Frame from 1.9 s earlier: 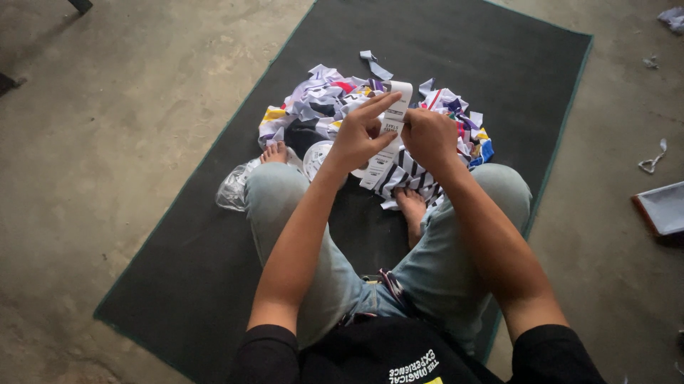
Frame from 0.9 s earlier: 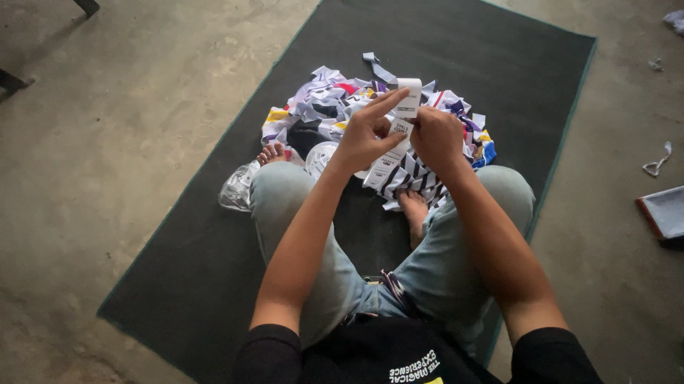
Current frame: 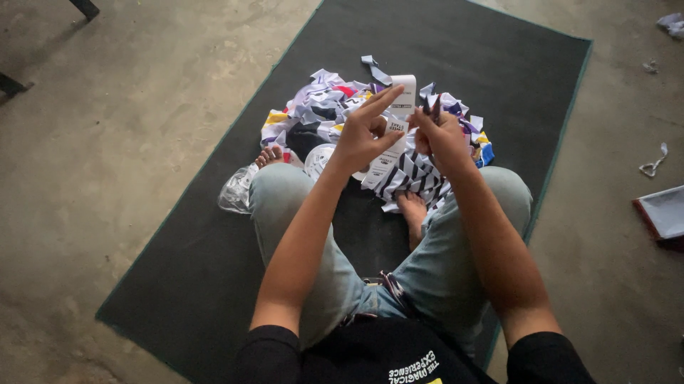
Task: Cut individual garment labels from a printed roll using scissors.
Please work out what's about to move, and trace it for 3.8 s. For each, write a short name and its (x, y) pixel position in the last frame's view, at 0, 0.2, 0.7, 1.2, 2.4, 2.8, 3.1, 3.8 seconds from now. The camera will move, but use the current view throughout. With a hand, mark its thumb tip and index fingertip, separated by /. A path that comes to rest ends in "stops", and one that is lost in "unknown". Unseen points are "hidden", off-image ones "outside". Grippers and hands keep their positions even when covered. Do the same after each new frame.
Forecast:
black thread snips: (432, 111) (428, 113) (435, 119) (418, 131) (408, 137) (412, 141) (418, 140) (429, 176)
printed label strip on roll: (387, 156) (386, 159) (394, 153) (381, 154) (362, 147) (366, 150) (371, 147) (371, 163)
cut white garment label: (403, 94) (399, 95) (325, 127) (325, 151) (316, 142) (316, 141) (333, 130) (333, 130)
left hand: (404, 132)/(401, 87) (405, 128)/(400, 87) (330, 151)/(322, 144) (329, 161)/(317, 159) (343, 177)/(333, 170) (330, 175)/(322, 171) (293, 170)/(288, 173) (258, 190)/(259, 180)
right hand: (416, 110)/(410, 127) (405, 122)/(402, 129) (410, 121)/(414, 126) (391, 132)/(394, 135) (382, 136)/(385, 142) (385, 138)/(388, 143) (392, 137)/(394, 141) (408, 170)/(410, 182)

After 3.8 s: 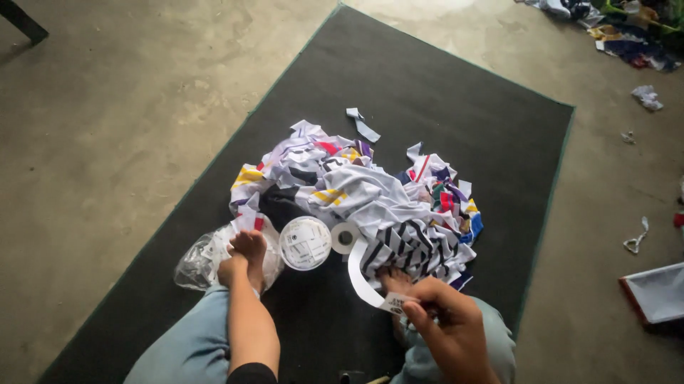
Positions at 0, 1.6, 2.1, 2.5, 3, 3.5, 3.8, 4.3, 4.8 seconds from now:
black thread snips: (432, 310) (441, 305) (445, 305) (443, 305) (444, 304) (446, 307) (444, 304) (444, 301) (456, 273)
printed label strip on roll: (360, 283) (367, 276) (367, 273) (369, 274) (367, 273) (369, 275) (370, 274) (370, 270) (376, 267)
left hand: (226, 243)/(227, 234) (238, 250)/(236, 238) (237, 247)/(237, 239) (237, 246)/(238, 238) (238, 246)/(237, 238) (240, 246)/(236, 234) (239, 244)/(238, 235) (238, 248)/(241, 233) (274, 218)/(277, 231)
right hand: (407, 302)/(408, 312) (412, 298)/(410, 301) (414, 297)/(413, 301) (415, 300)/(412, 302) (414, 296)/(412, 298) (414, 299)/(413, 303) (415, 298)/(415, 302) (415, 294)/(413, 299) (419, 262)/(422, 268)

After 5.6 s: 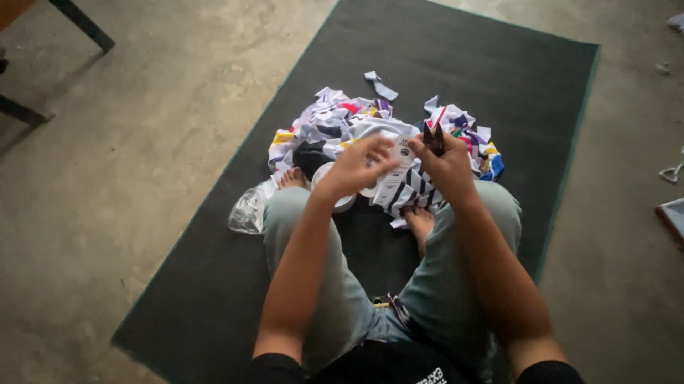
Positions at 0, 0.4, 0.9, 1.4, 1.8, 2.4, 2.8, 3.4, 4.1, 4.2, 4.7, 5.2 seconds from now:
black thread snips: (433, 139) (440, 141) (463, 130) (431, 143) (431, 141) (425, 141) (422, 144) (422, 141) (407, 160) (402, 166) (407, 186) (402, 191)
printed label strip on roll: (394, 173) (404, 166) (417, 158) (394, 151) (395, 154) (392, 158) (393, 160) (393, 162) (390, 166) (384, 174) (383, 200) (388, 161)
left hand: (399, 161)/(396, 144) (410, 176)/(402, 172) (408, 176)/(405, 171) (400, 158)/(396, 152) (397, 161)/(384, 133) (403, 168)/(406, 144) (400, 165)/(403, 141) (398, 161)/(405, 147) (379, 154)/(372, 144) (384, 152)/(377, 151) (404, 157)/(395, 186) (394, 143)/(396, 145)
right hand: (410, 143)/(414, 146) (416, 144)/(415, 146) (441, 129)/(437, 128) (406, 152)/(408, 150) (408, 152)/(408, 149) (405, 153)/(405, 152) (403, 156)/(404, 156) (404, 156)/(406, 154) (406, 169)/(399, 160) (403, 174)/(395, 171) (404, 191)/(393, 188) (396, 195)/(381, 188)

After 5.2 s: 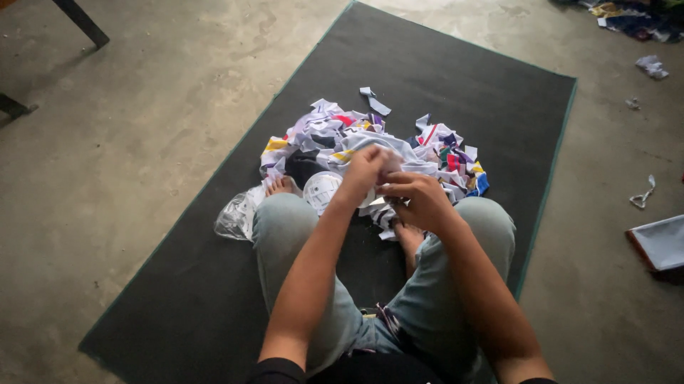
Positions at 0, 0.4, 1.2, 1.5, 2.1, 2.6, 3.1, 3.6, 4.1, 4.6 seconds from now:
black thread snips: (398, 199) (399, 178) (422, 161) (426, 159) (426, 159) (421, 159) (417, 161) (417, 156) (421, 152) (412, 159)
printed label strip on roll: (385, 171) (372, 157) (392, 165) (393, 166) (389, 160) (388, 161) (390, 173) (390, 174) (379, 166) (383, 166)
left hand: (391, 154)/(393, 156) (378, 140)/(376, 140) (392, 148)/(387, 139) (402, 155)/(399, 137) (391, 151)/(380, 129) (388, 150)/(379, 131) (396, 152)/(390, 137) (399, 160)/(399, 141) (384, 155)/(385, 134) (389, 158)/(382, 128)
right hand: (392, 203)/(377, 196) (396, 182)/(385, 174) (399, 165)/(395, 158) (397, 167)/(398, 157) (400, 166)/(402, 154) (397, 168)/(400, 164) (394, 168)/(399, 170) (398, 166)/(402, 165) (411, 167)/(407, 152) (407, 163)/(401, 152)

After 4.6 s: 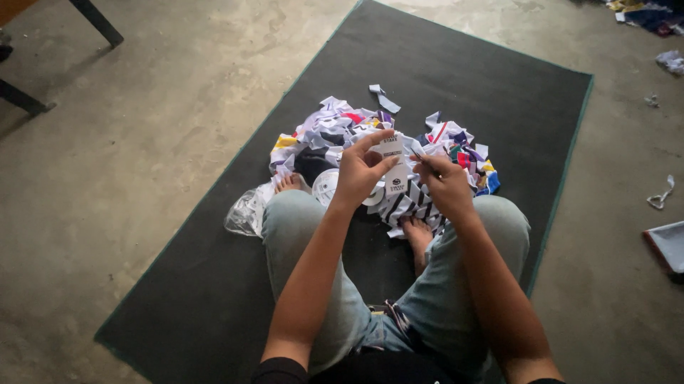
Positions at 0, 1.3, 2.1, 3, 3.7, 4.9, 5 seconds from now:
printed label strip on roll: (394, 170) (398, 179) (402, 184) stops
left hand: (400, 161)/(393, 130) (400, 174)/(400, 136) (405, 179)/(407, 142) stops
right hand: (419, 166)/(413, 155) (425, 163)/(428, 163) (416, 162)/(422, 169) stops

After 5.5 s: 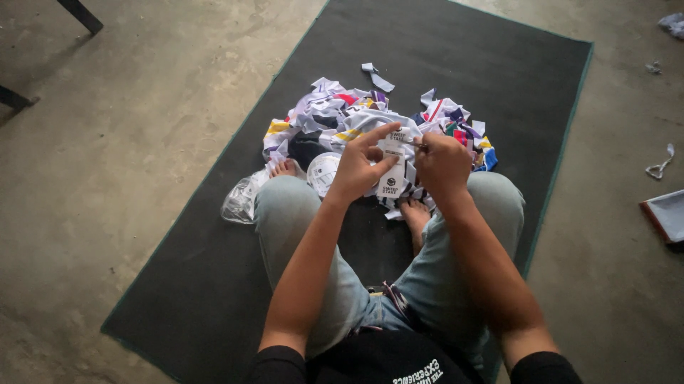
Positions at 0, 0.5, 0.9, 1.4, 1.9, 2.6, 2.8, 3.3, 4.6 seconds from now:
black thread snips: (413, 143) (447, 132) (447, 134) (464, 124) (465, 137) (447, 142) (439, 140) (434, 154) (496, 143)
printed label strip on roll: (398, 139) (402, 140) (405, 143) (399, 148) (403, 146) (393, 158) (384, 158) (393, 153) (409, 161)
cut white garment label: (392, 176) (390, 174) (381, 176) (327, 172) (319, 188) (322, 178) (324, 186) hidden hidden
left hand: (397, 160)/(399, 122) (397, 159)/(404, 125) (387, 167)/(390, 137) (328, 162)/(317, 150) (313, 180)/(308, 182) (314, 168)/(320, 167) (359, 121)/(361, 112) (391, 127)/(395, 109) (404, 165)/(409, 162)
right hand: (415, 142)/(424, 151) (421, 135)/(415, 144) (420, 136)/(419, 138) (429, 128)/(428, 127) (432, 134)/(431, 135) (418, 141)/(418, 142) (410, 141)/(409, 143) (403, 157)/(405, 157) (470, 151)/(463, 151)

